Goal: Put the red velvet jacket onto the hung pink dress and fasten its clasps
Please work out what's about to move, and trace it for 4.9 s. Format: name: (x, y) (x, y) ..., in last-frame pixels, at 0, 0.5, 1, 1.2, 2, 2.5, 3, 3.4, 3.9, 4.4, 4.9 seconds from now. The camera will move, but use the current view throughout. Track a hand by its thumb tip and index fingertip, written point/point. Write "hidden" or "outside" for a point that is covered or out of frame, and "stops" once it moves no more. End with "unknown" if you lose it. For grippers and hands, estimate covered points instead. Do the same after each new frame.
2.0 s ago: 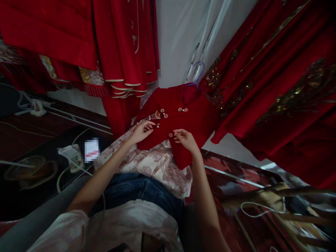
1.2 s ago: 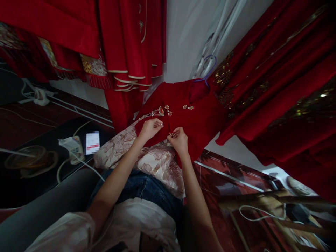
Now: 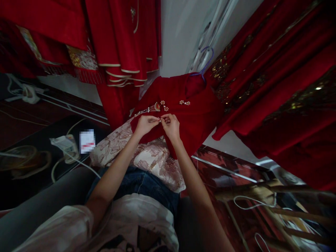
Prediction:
red velvet jacket: (177, 113) (177, 115) (176, 114) (177, 114) (177, 115) (177, 114) (179, 115) (179, 115) (181, 104) (190, 93) (132, 129)
pink brocade dress: (150, 154) (150, 154) (150, 154) (150, 154) (150, 154) (150, 154) (150, 154) (150, 154) (150, 154) (165, 139) (164, 141)
left hand: (159, 122)/(160, 121) (159, 122)/(160, 119) (163, 123)/(161, 121) (164, 124)/(161, 122) (168, 108)/(167, 107) (169, 108)/(168, 108) (189, 106)/(188, 104) (188, 102)/(189, 103) (174, 96)/(170, 95) unknown
right hand: (163, 119)/(162, 118) (170, 126)/(170, 122) (172, 127)/(170, 125) (172, 127)/(171, 125) (177, 127)/(175, 125) (180, 128)/(178, 125) (180, 128)/(179, 126) (185, 116)/(186, 111) (196, 95)/(212, 96) (222, 99)/(220, 101) (224, 97)/(218, 107)

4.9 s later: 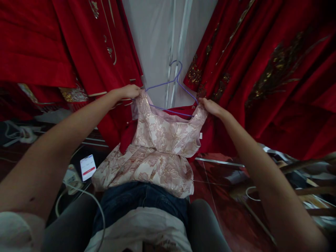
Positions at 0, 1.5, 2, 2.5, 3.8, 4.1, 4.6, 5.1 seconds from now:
red velvet jacket: (176, 115) (176, 115) (176, 115) (176, 115) (176, 115) (176, 115) (176, 115) (128, 136)
left hand: (141, 91)/(140, 95) (174, 122)/(173, 121) (167, 118)/(166, 119) (167, 114)/(168, 116) (136, 105)/(135, 107) (138, 98)/(138, 100) (148, 88)/(150, 92) (145, 121)/(143, 120)
right hand: (199, 98)/(198, 108) (193, 109)/(193, 112) (209, 107)/(209, 110) (211, 110)/(213, 112) (201, 95)/(202, 100) (201, 95)/(203, 101) (198, 92)/(197, 98) (195, 93)/(196, 100)

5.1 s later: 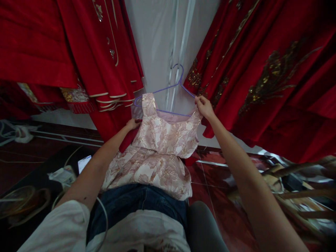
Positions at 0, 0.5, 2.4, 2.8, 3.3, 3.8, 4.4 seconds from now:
red velvet jacket: (129, 138) (125, 112) (144, 120) (143, 117) (158, 109) (167, 107) (168, 107)
left hand: (146, 123)/(143, 122) (139, 80)/(138, 79) (159, 94)/(158, 98) unknown

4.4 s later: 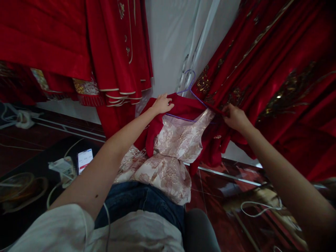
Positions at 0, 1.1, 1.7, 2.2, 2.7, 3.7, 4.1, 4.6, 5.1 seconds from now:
red velvet jacket: (178, 109) (174, 117) (174, 119) (173, 120) (173, 120) (174, 124) (175, 123) (173, 117) (175, 118)
left hand: (172, 104)/(171, 103) (170, 110)/(172, 105) (169, 113)/(172, 109) (173, 111)/(174, 109) (169, 111)/(172, 112) (180, 117)/(181, 116) (182, 118)/(181, 118) (177, 118)/(177, 115) (171, 126)/(173, 123)
right hand: (225, 116)/(222, 112) (172, 110)/(176, 107) (177, 112)/(179, 109) (179, 109)/(178, 107) (180, 111)/(179, 108) (184, 114)/(183, 110) (183, 116)/(184, 111) (178, 134)/(180, 125) (178, 123)/(177, 120)

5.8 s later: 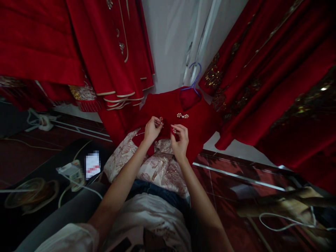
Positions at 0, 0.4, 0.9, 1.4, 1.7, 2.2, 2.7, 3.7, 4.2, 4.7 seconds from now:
left hand: (162, 124)/(160, 122) (162, 124)/(160, 121) (161, 120)/(160, 120) (162, 122)/(162, 120) (161, 123)/(161, 122) (154, 137)/(153, 134) (164, 153)/(166, 148) (159, 141)/(160, 138) stops
right hand: (173, 132)/(173, 125) (170, 133)/(167, 128) (170, 128)/(167, 126) (165, 122)/(164, 120) (165, 121)/(164, 120) (175, 144)/(173, 143) (171, 146)/(171, 142) (162, 140)/(165, 137) (165, 138)/(166, 137) (165, 138)/(164, 138)

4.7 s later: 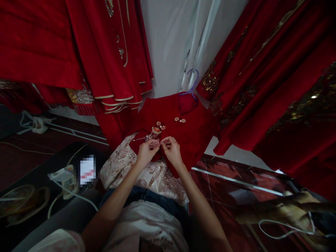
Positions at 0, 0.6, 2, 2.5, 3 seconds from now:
right hand: (163, 143)/(162, 143) (163, 144)/(158, 145) (189, 139)/(188, 137) stops

